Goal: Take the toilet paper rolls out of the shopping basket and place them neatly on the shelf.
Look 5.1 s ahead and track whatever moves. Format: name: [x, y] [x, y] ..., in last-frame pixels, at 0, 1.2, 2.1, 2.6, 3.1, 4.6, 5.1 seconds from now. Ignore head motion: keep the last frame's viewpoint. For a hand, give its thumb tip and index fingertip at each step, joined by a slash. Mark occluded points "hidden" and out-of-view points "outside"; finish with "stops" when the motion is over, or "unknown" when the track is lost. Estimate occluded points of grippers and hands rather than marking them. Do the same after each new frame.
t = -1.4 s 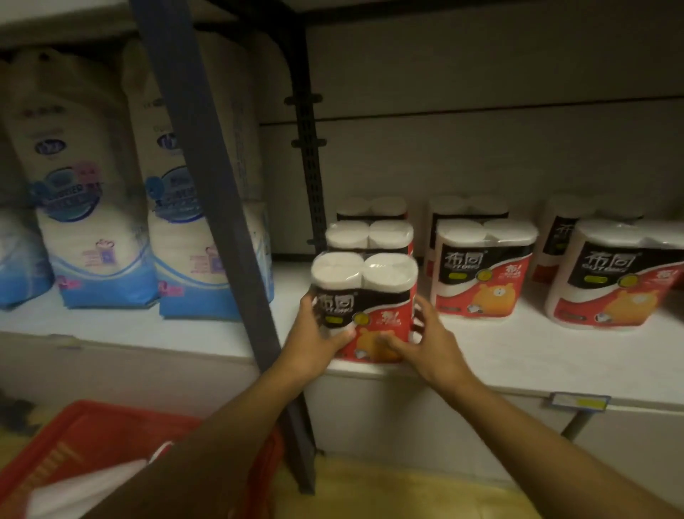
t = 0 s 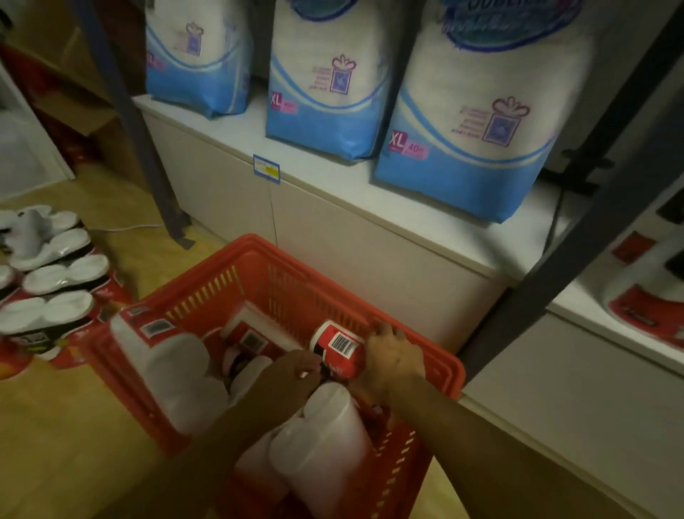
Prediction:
red and black toilet paper two-pack: [338, 353] outside outside outside outside outside outside
red and black toilet paper two-pack: [168, 369] [168, 369] [168, 369] [168, 369] [168, 369] [168, 369] [173, 396]
left hand: [314, 369]/[322, 358] outside outside outside outside [676, 327]/[659, 303] [242, 352]/[257, 315]
right hand: [345, 382]/[369, 335] outside outside outside outside outside [309, 369]/[300, 355]

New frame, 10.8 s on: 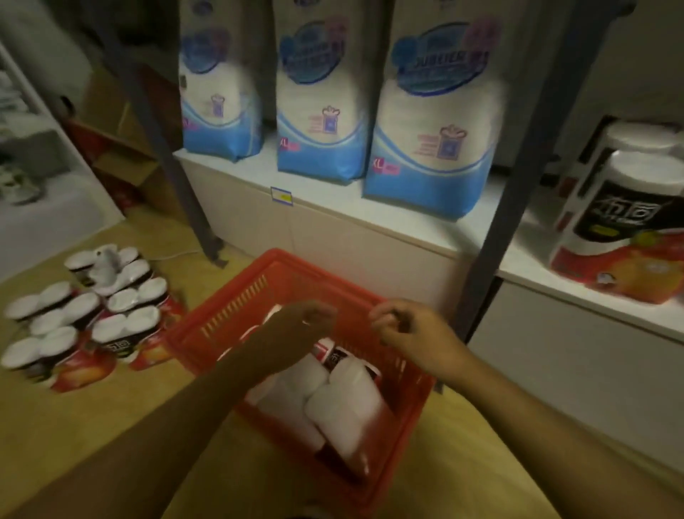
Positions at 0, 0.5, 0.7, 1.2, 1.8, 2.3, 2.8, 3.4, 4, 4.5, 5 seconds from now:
red and black toilet paper two-pack: [347, 412] [346, 409] [349, 400] [507, 278] hidden hidden hidden hidden outside outside outside
left hand: [331, 323]/[341, 317] [366, 393]/[351, 356] [366, 394]/[350, 350] [400, 284]/[471, 210] unknown
right hand: [376, 332]/[367, 326] [357, 384]/[351, 358] [367, 374]/[356, 353] [506, 237]/[491, 247] unknown

